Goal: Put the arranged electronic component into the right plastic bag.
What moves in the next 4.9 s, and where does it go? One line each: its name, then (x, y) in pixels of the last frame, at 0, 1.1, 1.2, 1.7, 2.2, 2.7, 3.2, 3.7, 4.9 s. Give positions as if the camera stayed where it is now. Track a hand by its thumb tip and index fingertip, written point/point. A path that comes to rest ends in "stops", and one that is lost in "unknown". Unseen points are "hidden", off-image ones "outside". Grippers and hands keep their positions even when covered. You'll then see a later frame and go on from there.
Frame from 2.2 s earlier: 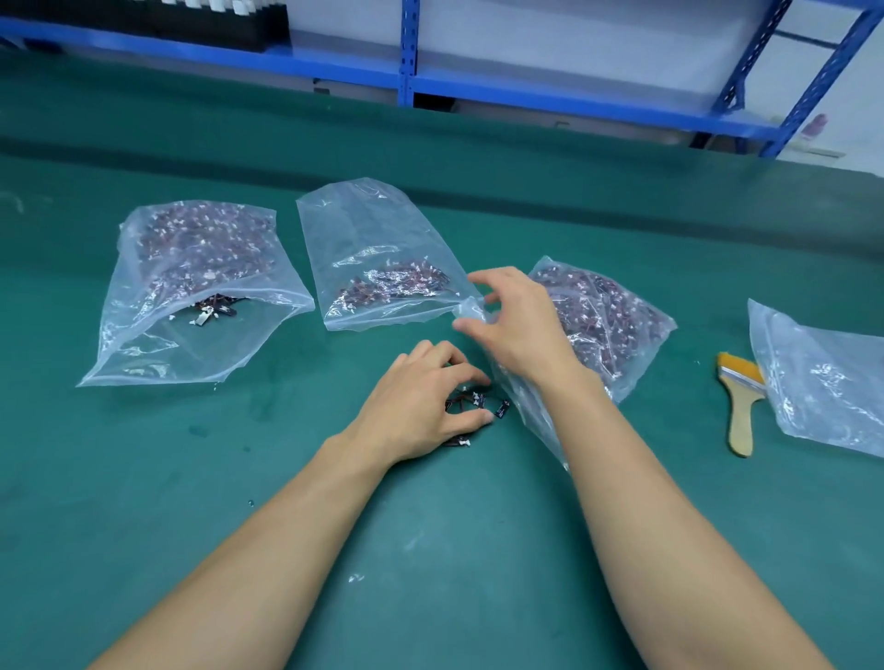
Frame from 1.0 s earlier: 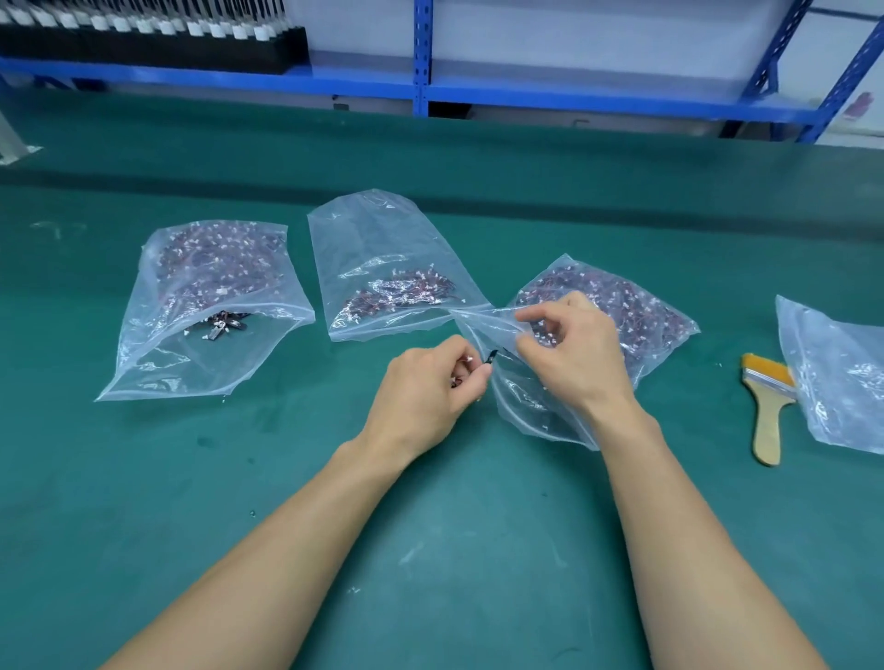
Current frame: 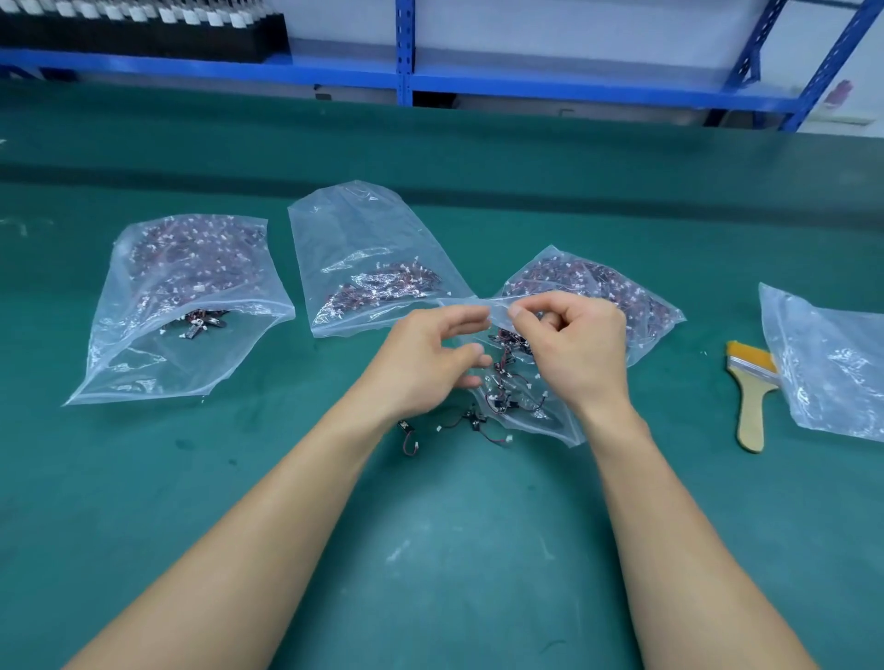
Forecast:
clear plastic bag full of components: (580, 336) (572, 338) (575, 338) (571, 334) (565, 333) (564, 332) (564, 333) (561, 337) (556, 338)
small bunch of wired components: (508, 380) (508, 380) (508, 380) (514, 392) (508, 384) (508, 384) (514, 392) (519, 405) hidden
left hand: (477, 347)/(489, 313) (455, 431)/(469, 433) (452, 432)/(467, 434) (508, 377)/(524, 364) (491, 446)/(476, 441) (494, 438)/(482, 441) (500, 398)/(511, 382) (505, 407)/(495, 405) (532, 428)/(523, 394)
right hand: (516, 304)/(510, 314) (519, 311)/(511, 320) (519, 311)/(511, 320) (517, 311)/(509, 319) (516, 314)/(509, 323) (514, 314)/(509, 323) (507, 316)/(504, 323) (490, 343)/(491, 346) (487, 318)/(496, 338)

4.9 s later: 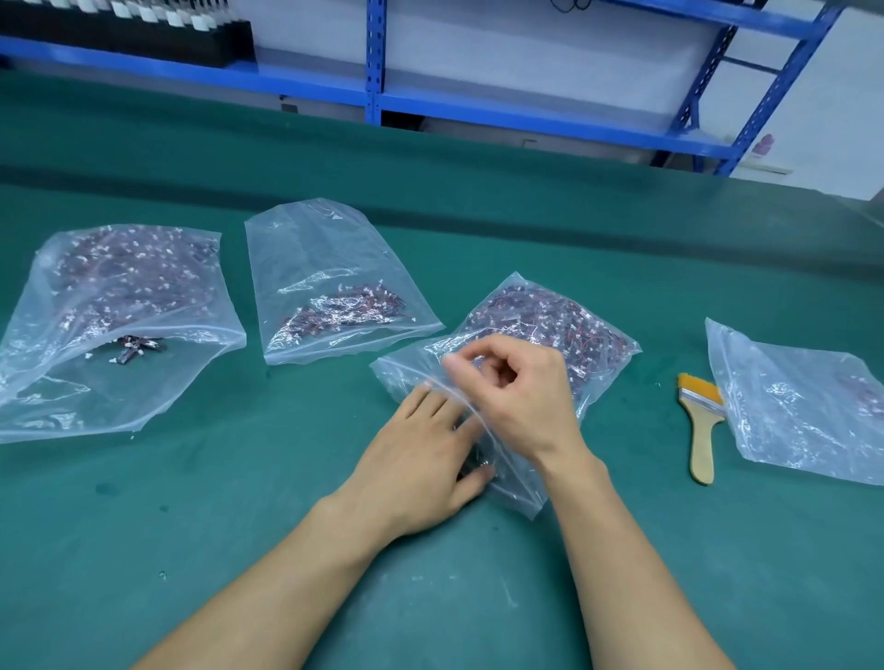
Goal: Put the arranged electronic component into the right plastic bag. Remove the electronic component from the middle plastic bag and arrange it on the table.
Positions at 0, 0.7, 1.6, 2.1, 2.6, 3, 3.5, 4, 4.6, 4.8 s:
clear plastic bag full of components: (522, 373) (554, 368) stops
tangled bunch of wired components: hidden hidden (338, 305) (362, 309) (361, 327) (355, 360) (351, 388) (373, 399) (365, 427) (350, 449)
left hand: (497, 464)/(488, 426) (450, 409)/(443, 415) (366, 376)/(354, 331) (342, 340)/(342, 292) (344, 322)/(349, 318) (333, 370)/(338, 364) (334, 421)/(330, 381) (303, 389)/(305, 367) (275, 398)/(308, 368) (279, 386)/(297, 364)
right hand: (453, 351)/(462, 371) (475, 385)/(499, 358) (390, 369)/(377, 331) (403, 359)/(380, 285) (385, 356)/(372, 322) (403, 370)/(386, 302) (368, 385)/(340, 369) (377, 398)/(372, 387) (370, 412)/(375, 416) (360, 431)/(369, 432)

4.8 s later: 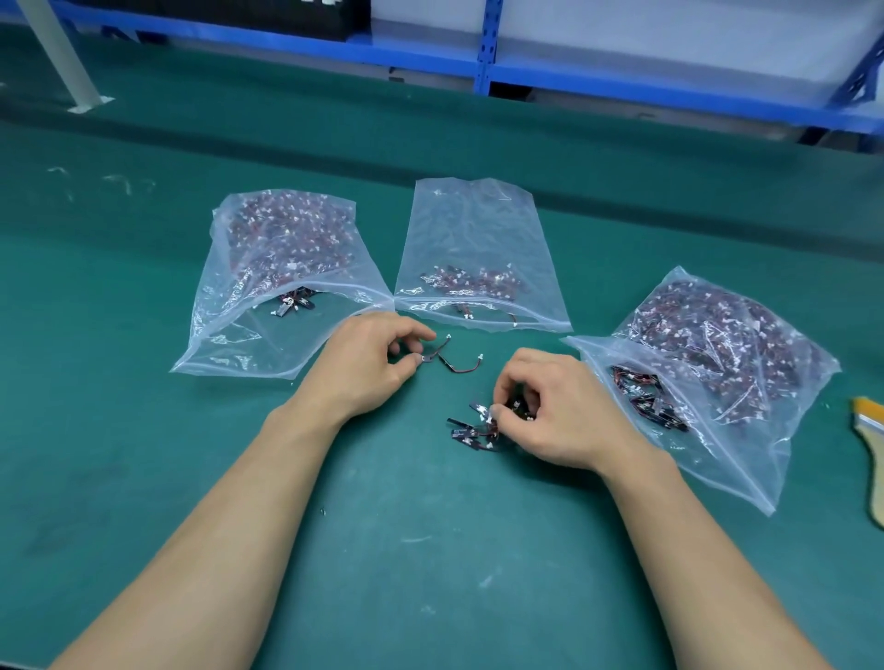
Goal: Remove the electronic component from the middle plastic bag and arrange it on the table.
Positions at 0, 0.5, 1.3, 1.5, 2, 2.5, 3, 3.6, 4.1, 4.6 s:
tangled bunch of wired components: (486, 426) (479, 443) (481, 443) (481, 443) (470, 446) (478, 442) (478, 442) (478, 442) (484, 437) (490, 429)
small black component with wire: (431, 352) hidden hidden hidden hidden hidden hidden hidden hidden (414, 339)
small black component with wire: hidden hidden hidden hidden hidden (496, 375) (470, 344) (476, 361) stops
left hand: (415, 354)/(433, 335) (459, 355)/(440, 354) (458, 358)/(430, 371) (457, 343)/(425, 364) (449, 337)/(432, 364) (453, 343)/(436, 369) (445, 329)/(436, 359) (481, 392)/(480, 378) (494, 404)/(488, 405) (485, 427)/(478, 427)
right hand: (496, 409)/(504, 412) (490, 409)/(495, 420) (490, 387)/(499, 402) (478, 403)/(481, 405) (449, 422)/(455, 431) (509, 345)/(508, 371) (474, 355)/(478, 363) (490, 418)/(488, 406) (499, 403)/(507, 403) (510, 379)/(517, 384)

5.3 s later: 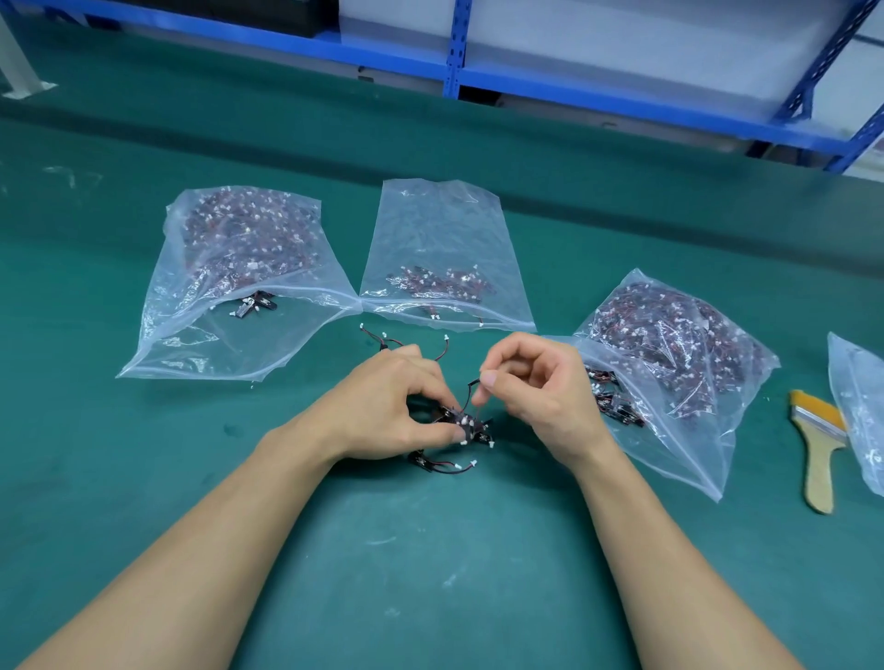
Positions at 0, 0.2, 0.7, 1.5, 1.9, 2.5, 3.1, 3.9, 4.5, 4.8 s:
tangled bunch of wired components: (460, 432) (460, 434) (459, 437) (452, 443) (452, 443) (456, 463) (455, 464) (456, 464) (460, 459) (466, 462)
small black component with wire: hidden hidden (451, 400) (443, 389) (448, 381) (455, 370) stops
small black component with wire: (477, 385) (492, 365) (477, 358) (483, 354) (479, 372) stops
left hand: (468, 434)/(466, 424) (464, 436)/(459, 435) (457, 442)/(454, 443) (453, 408)/(456, 405) (453, 385)/(470, 364) (381, 343)/(391, 325) (380, 358)/(392, 349) (430, 384)/(443, 368) (455, 414)/(454, 407) (464, 424)/(463, 425)
right hand: (481, 375)/(488, 378) (505, 356)/(508, 355) (487, 349)/(495, 355) (483, 360)/(486, 358) (470, 385)/(468, 382) (469, 445)/(472, 443) (471, 438)/(474, 436) (480, 433)/(482, 438) (480, 397)/(492, 412) (473, 392)/(479, 400)

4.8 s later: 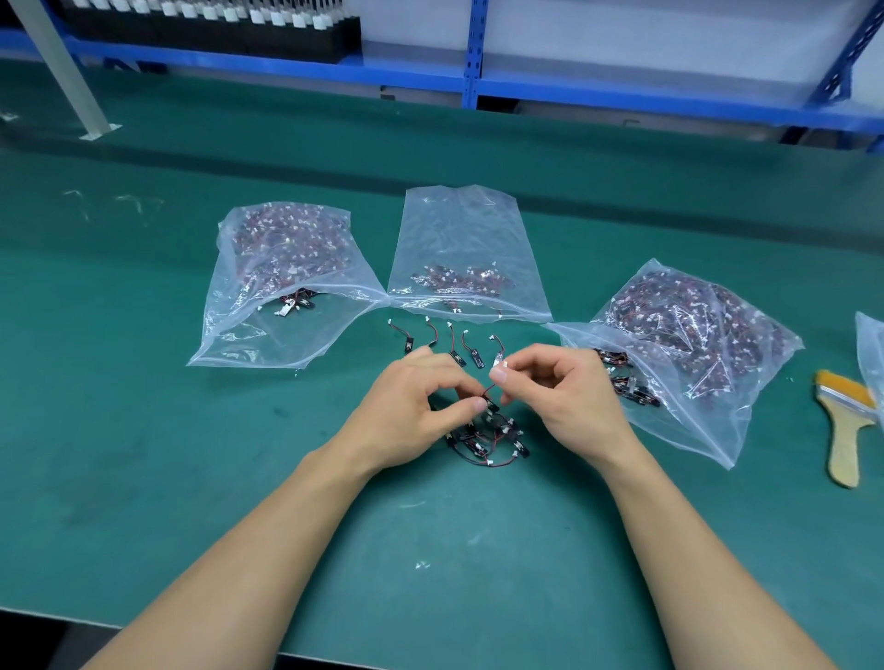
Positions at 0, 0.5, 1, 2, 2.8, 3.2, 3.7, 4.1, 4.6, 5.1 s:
tangled bunch of wired components: (486, 437) (482, 437) (468, 424) (485, 439) (494, 449) (498, 451) (502, 449) (499, 449) (496, 452) (504, 454)
small black component with wire: (489, 403) (399, 378) (403, 381) (423, 377) stops
small black component with wire: hidden (449, 437) (449, 437) (449, 437) (455, 440) (421, 377) (453, 400) (467, 403) stops
left hand: (483, 401)/(483, 402) (393, 375)/(384, 392) (410, 370)/(396, 382) (416, 381)/(408, 385) (458, 437)/(435, 423) (457, 381)/(443, 380) (474, 407)/(470, 388) (465, 408)/(472, 399) (469, 403)/(470, 400) (492, 453)/(485, 451)
right hand: (491, 372)/(496, 378) (479, 400)/(485, 402) (436, 415)/(444, 413) (468, 422)/(479, 412) (489, 436)/(496, 433) (494, 423)/(489, 426) (517, 426)/(493, 423) (517, 430)/(492, 427) (518, 432)/(501, 436) (529, 432)/(512, 435)

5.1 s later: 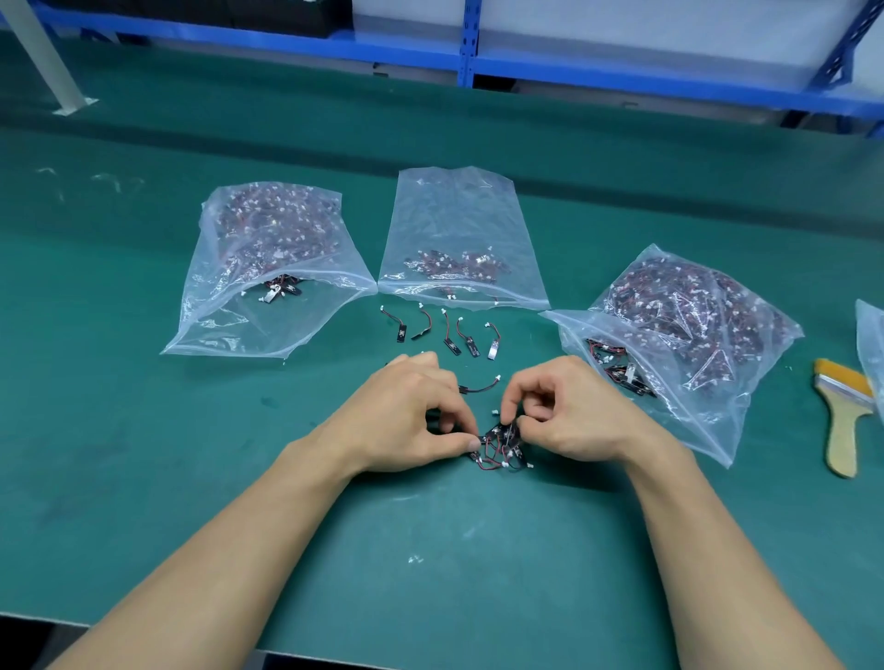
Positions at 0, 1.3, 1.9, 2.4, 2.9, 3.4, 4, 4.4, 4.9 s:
tangled bunch of wired components: (500, 445) (495, 463) (495, 463) (495, 463) (495, 463) (487, 459) stops
small black component with wire: (478, 442) (427, 399) (429, 392) stops
small black component with wire: (508, 428) (503, 366) (517, 377) (511, 393) (500, 391) (487, 380) stops
small black component with wire: hidden (473, 451) (473, 451) (473, 451) (473, 451) (476, 451) (484, 415) (490, 395) (525, 377)
left hand: (488, 444)/(481, 442) (469, 408)/(473, 396) (477, 415)/(482, 397) (398, 336)/(414, 329) (387, 331)/(402, 326) (392, 334)/(408, 329) stops
right hand: (526, 422)/(508, 426) (508, 369)/(500, 359) (513, 371)/(518, 376) (518, 373)/(514, 382) (503, 390)/(503, 384) (470, 458)/(467, 455) (487, 412)/(491, 419) (496, 388)/(504, 397) (536, 371)/(529, 381)

